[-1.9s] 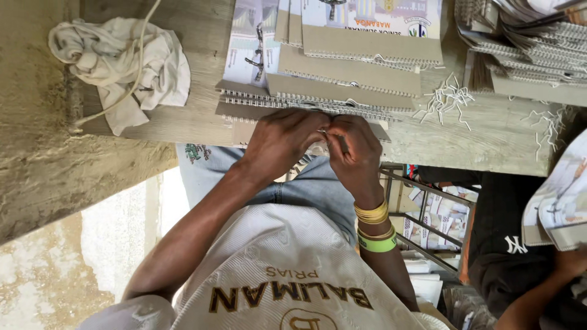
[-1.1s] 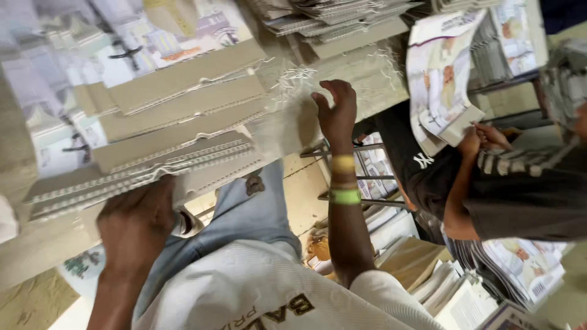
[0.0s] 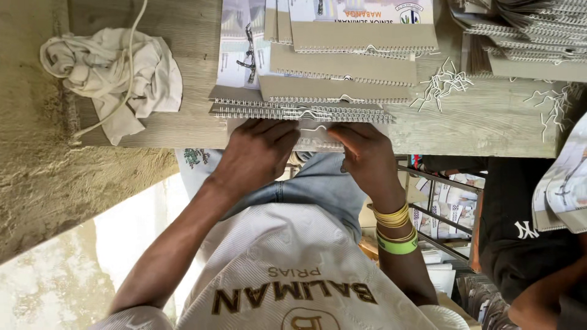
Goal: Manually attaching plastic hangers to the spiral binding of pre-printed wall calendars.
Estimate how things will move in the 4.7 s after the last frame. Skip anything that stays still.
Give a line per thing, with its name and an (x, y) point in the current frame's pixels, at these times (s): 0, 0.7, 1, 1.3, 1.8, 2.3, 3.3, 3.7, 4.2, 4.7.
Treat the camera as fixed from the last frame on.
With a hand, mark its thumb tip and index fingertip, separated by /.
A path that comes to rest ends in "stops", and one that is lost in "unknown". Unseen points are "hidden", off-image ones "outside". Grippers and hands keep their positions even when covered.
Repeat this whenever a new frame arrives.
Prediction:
stack of spiral-bound calendars: (298, 110) (302, 112) (300, 111) (299, 110) (294, 103) (291, 100) (293, 99) (292, 106) (297, 101) (301, 96)
white plastic hanger: (314, 128) (331, 138) (327, 138) (329, 136) (299, 130) (299, 130) (325, 130) hidden hidden hidden
left hand: (290, 138)/(298, 138) (301, 136)/(296, 137) (302, 135)/(297, 135) (302, 135)/(295, 135) (290, 125)/(282, 132) (294, 125)/(287, 124) (313, 119)/(310, 126) (318, 146)/(316, 132) (322, 127)/(326, 121) (311, 119)/(323, 113)
right hand: (344, 136)/(328, 130) (353, 138)/(347, 139) (349, 140)/(341, 142) (351, 138)/(344, 140) (314, 135)/(308, 137) (298, 145)/(307, 127) (319, 126)/(322, 127) (376, 109)/(375, 114) (446, 115)/(448, 113) (466, 106)/(462, 116)

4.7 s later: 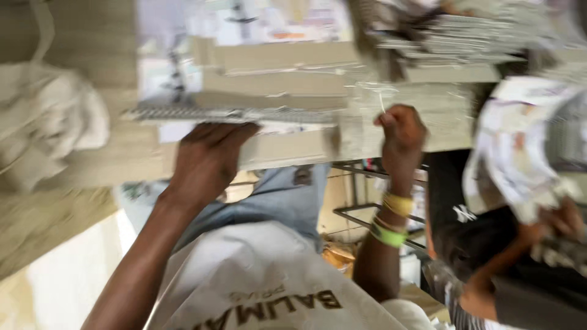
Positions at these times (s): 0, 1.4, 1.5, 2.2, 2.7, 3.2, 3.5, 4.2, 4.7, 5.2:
stack of spiral-bound calendars: (231, 116) (228, 129) (229, 126) (231, 117) (226, 119) (217, 119) (222, 119) (223, 119) (222, 127) (222, 91)
white plastic hanger: (382, 104) (248, 152) (247, 148) (256, 152) (255, 148) (254, 145) (253, 143) (247, 135) (223, 121) hidden
left hand: (244, 137)/(255, 130) (228, 153)/(231, 151) (216, 149)/(220, 149) (251, 149)/(250, 154) (235, 144)/(239, 139) (238, 137)/(244, 130) (253, 142)/(247, 144) (223, 138)/(230, 137) (235, 150)/(244, 150) (234, 124)/(249, 116)
right hand: (386, 111)/(384, 120) (266, 151)/(268, 158) (263, 148)/(265, 155) (255, 147)/(260, 148) (257, 144)/(259, 141) (250, 147)/(240, 144) (258, 138)/(257, 139) (259, 137)/(260, 134) (302, 125)/(299, 125) (359, 118)/(360, 119)

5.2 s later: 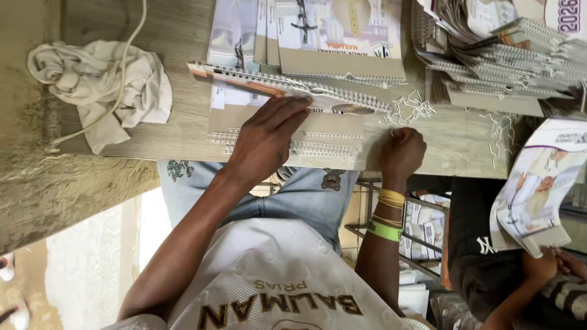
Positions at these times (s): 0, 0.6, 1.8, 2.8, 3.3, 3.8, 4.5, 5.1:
stack of spiral-bound calendars: (289, 90) (286, 111) (290, 112) (284, 113) (286, 106) (289, 96) (287, 95) (295, 99)
white plastic hanger: hidden (312, 132) (315, 123) (286, 129) (307, 137) (310, 131) (315, 123) hidden
left hand: (295, 120)/(308, 115) (286, 149)/(292, 134) (272, 138)/(277, 137) (266, 125)/(270, 128) (301, 134)/(300, 136) (303, 129)/(302, 130) (300, 117)/(303, 120) (302, 120)/(303, 117)
right hand: (397, 134)/(397, 136) (324, 139)/(320, 135) (336, 129)/(333, 129) (298, 136)/(295, 139) (309, 130)/(308, 132) (305, 130)/(310, 131) (309, 120)/(313, 123) (307, 123)/(309, 124)

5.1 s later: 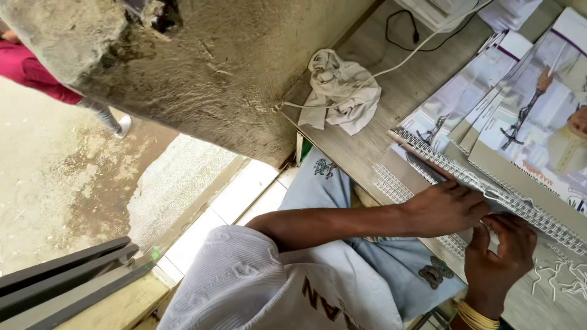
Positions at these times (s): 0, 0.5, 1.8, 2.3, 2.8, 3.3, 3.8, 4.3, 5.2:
stack of spiral-bound calendars: (486, 191) (469, 194) (497, 174) (499, 177) (476, 191) (471, 194) (476, 188) (472, 188) (471, 190)
white plastic hanger: hidden hidden hidden hidden (481, 215) (472, 215) (474, 214) (454, 203) hidden
left hand: (476, 210)/(480, 208) (478, 230)/(477, 240) (486, 196)/(510, 206) (483, 207)/(512, 208) (429, 195)/(436, 200) (433, 184)/(445, 190) (448, 187)/(446, 190) (439, 188)/(435, 191) (457, 204)/(458, 211)
right hand: (485, 217)/(485, 219) (492, 229)/(494, 220) outside (586, 324)/(583, 318) (500, 233)/(495, 227) (487, 235)/(484, 228) (489, 230)/(487, 223) (468, 214)/(461, 209) (471, 219)/(468, 213)

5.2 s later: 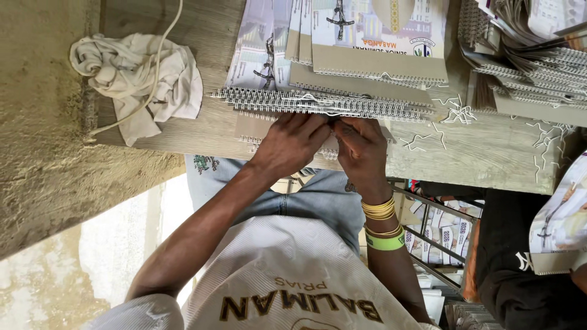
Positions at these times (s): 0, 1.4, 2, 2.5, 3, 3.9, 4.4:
stack of spiral-bound calendars: (321, 105) (322, 105) (322, 102) (321, 98) (339, 91) (326, 112) (320, 111)
left hand: (316, 128)/(322, 132) (313, 124)/(316, 127) (306, 117)/(310, 116) (317, 123)/(331, 116) (322, 119)/(345, 111) (291, 134)/(285, 141) (288, 134)/(299, 129)
right hand: (339, 130)/(332, 127) (336, 129)/(336, 125) (335, 126)/(338, 123) (429, 138)/(431, 135) (417, 106)/(411, 111) (358, 137)/(356, 131) (358, 137)/(353, 135)

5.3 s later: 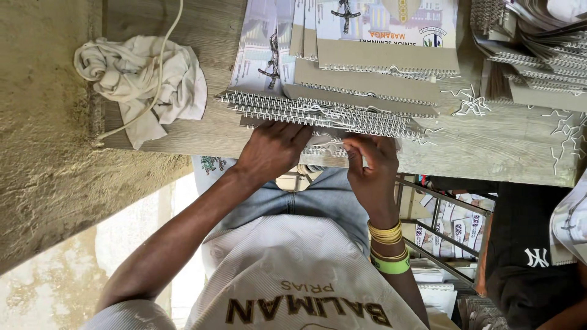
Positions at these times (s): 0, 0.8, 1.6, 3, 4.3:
stack of spiral-bound calendars: (321, 115) (317, 124) (321, 114) (329, 93) (325, 92)
white plastic hanger: (330, 142) hidden (322, 139) (336, 135) (337, 131)
left hand: (300, 131)/(311, 129) (296, 140)/(299, 148) (302, 128)/(299, 139) (329, 131)/(324, 135) (336, 124)/(327, 127)
right hand: (350, 143)/(345, 142) (368, 149)/(365, 145) (336, 151)/(335, 146) (338, 130)/(337, 131) (339, 126)/(338, 130)

